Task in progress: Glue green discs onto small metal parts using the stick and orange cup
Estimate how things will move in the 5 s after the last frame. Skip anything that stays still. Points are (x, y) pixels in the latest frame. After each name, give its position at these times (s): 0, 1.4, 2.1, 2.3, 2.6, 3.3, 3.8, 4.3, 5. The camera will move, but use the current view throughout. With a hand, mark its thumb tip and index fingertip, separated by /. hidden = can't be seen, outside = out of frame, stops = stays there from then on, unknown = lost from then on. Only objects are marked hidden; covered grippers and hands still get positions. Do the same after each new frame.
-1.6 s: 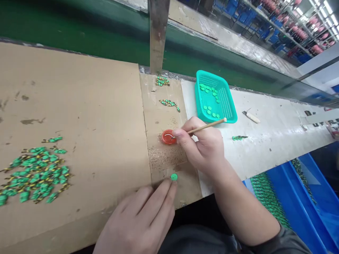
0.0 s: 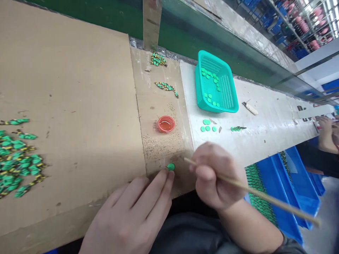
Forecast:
wooden applicator stick: (241, 186) (249, 131) (202, 110) (252, 166) (219, 204) (219, 198) (188, 184) (189, 187) (206, 188)
green plastic disc: (171, 167) (171, 167) (171, 167) (171, 167) (171, 167) (171, 167) (171, 173) (170, 179) (175, 172)
left hand: (162, 195)/(171, 180) (161, 194)/(171, 178) (161, 194)/(171, 177) (159, 195)/(170, 179) (163, 200)/(171, 184) (161, 202)/(171, 188) (167, 197)/(171, 185) (159, 207)/(159, 202) unknown
right hand: (195, 166)/(194, 173) (180, 133)/(182, 145) (169, 108)/(178, 129) (193, 150)/(192, 160) (193, 191)/(186, 192) (191, 184)/(184, 185) (177, 181)/(170, 185) (176, 187)/(171, 190) (187, 186)/(188, 188)

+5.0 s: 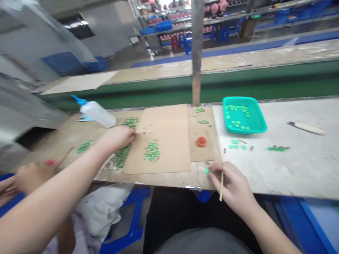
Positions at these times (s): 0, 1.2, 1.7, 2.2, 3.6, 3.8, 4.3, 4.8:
wooden applicator stick: (222, 176) (242, 152) (229, 155) (211, 151) (207, 161) (212, 157) (240, 157) (234, 162)
green plastic disc: (207, 171) (207, 171) (206, 166) (204, 167) hidden hidden (209, 179) (205, 168)
small green and gold metal part: hidden (204, 164) (205, 166) (204, 166) hidden hidden (208, 172) (204, 168)
left hand: (133, 125)/(125, 133) (202, 165)/(205, 164) (201, 169)/(208, 166) (201, 169)/(206, 166) (202, 168)/(207, 168) (204, 167)/(207, 167) (211, 169)/(206, 171) (204, 167)/(205, 168)
right hand: (210, 172)/(210, 172) (233, 155)/(230, 158) (221, 160)/(219, 165) (210, 158)/(209, 165) (209, 164)/(205, 165) (211, 161)/(208, 167) (229, 160)/(229, 164) (222, 165)/(221, 171)

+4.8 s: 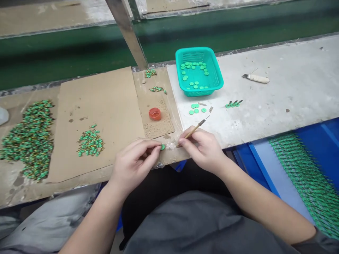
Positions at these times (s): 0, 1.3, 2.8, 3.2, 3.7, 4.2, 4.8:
wooden applicator stick: (191, 133) (156, 151) (271, 147) (274, 138) (233, 139) (162, 86) (152, 94)
green plastic disc: (163, 147) hidden (221, 103) stops
green plastic disc: (204, 110) (204, 110) hidden hidden (168, 144) (164, 144) (164, 143)
small green and gold metal part: (160, 147) hidden (224, 99) (224, 102) (224, 102) hidden hidden
left hand: (159, 147)/(162, 147) (157, 149)/(161, 148) (222, 95)/(219, 97) (206, 113)/(205, 116) (159, 147)/(167, 146) (156, 156)/(166, 152) (161, 160)/(165, 154)
right hand: (178, 140)/(179, 146) (157, 149)/(158, 156) (264, 146)/(253, 151) (273, 142)/(254, 140) (224, 145)/(208, 125) (145, 93)/(150, 104) (139, 100)/(148, 111)

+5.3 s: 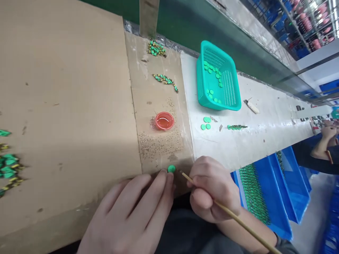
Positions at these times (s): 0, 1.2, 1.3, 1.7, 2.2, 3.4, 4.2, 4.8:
wooden applicator stick: (225, 210) (253, 126) (254, 121) (201, 102) hidden (237, 198) (196, 195) (204, 193)
green plastic disc: (172, 169) (172, 169) (172, 169) (172, 169) (172, 169) (172, 169) (173, 179) (171, 170)
left hand: (166, 205)/(172, 185) (164, 198)/(170, 186) (163, 195)/(170, 185) (163, 191)/(169, 182) (163, 197)/(171, 183) (162, 202)/(171, 188) (168, 207)/(168, 201) unknown

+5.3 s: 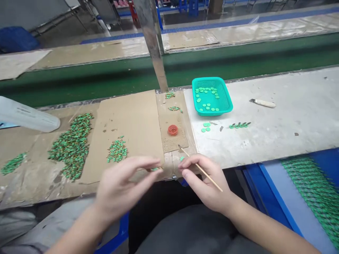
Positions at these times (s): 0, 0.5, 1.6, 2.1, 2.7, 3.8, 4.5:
wooden applicator stick: (200, 168) (209, 162) (198, 140) (199, 144) (188, 141) (193, 142) (183, 166)
small green and gold metal part: (156, 169) hidden (184, 153) (186, 154) (186, 155) (187, 155) hidden
right hand: (182, 169)/(182, 169) (181, 172)/(193, 165) (196, 147)/(192, 148) (196, 147)/(193, 150) (184, 148)/(189, 154) (186, 149)/(187, 156) (184, 158)/(181, 164)

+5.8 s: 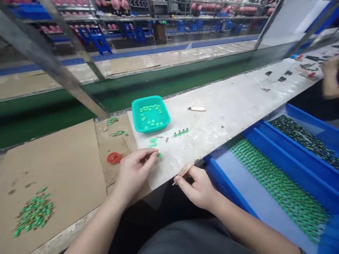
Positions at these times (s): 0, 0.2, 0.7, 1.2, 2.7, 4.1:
wooden applicator stick: (183, 174) (195, 169) (207, 165) (204, 162) (103, 151) hidden
green plastic disc: (159, 155) (177, 140) (173, 135) stops
green plastic disc: (150, 147) (150, 147) (150, 147) (150, 147) (132, 191) (135, 190)
small green and gold metal part: (158, 153) (179, 138) (178, 133) (176, 134) hidden hidden
left hand: (156, 155)/(157, 156) (175, 138)/(176, 139) (173, 134)/(172, 134) (141, 142)/(141, 143) (122, 216)/(131, 206) (124, 227)/(134, 208)
right hand: (174, 179)/(176, 184) (187, 173)/(189, 177) (198, 169)/(200, 172) (200, 165)/(195, 170) (91, 158)/(100, 166) unknown

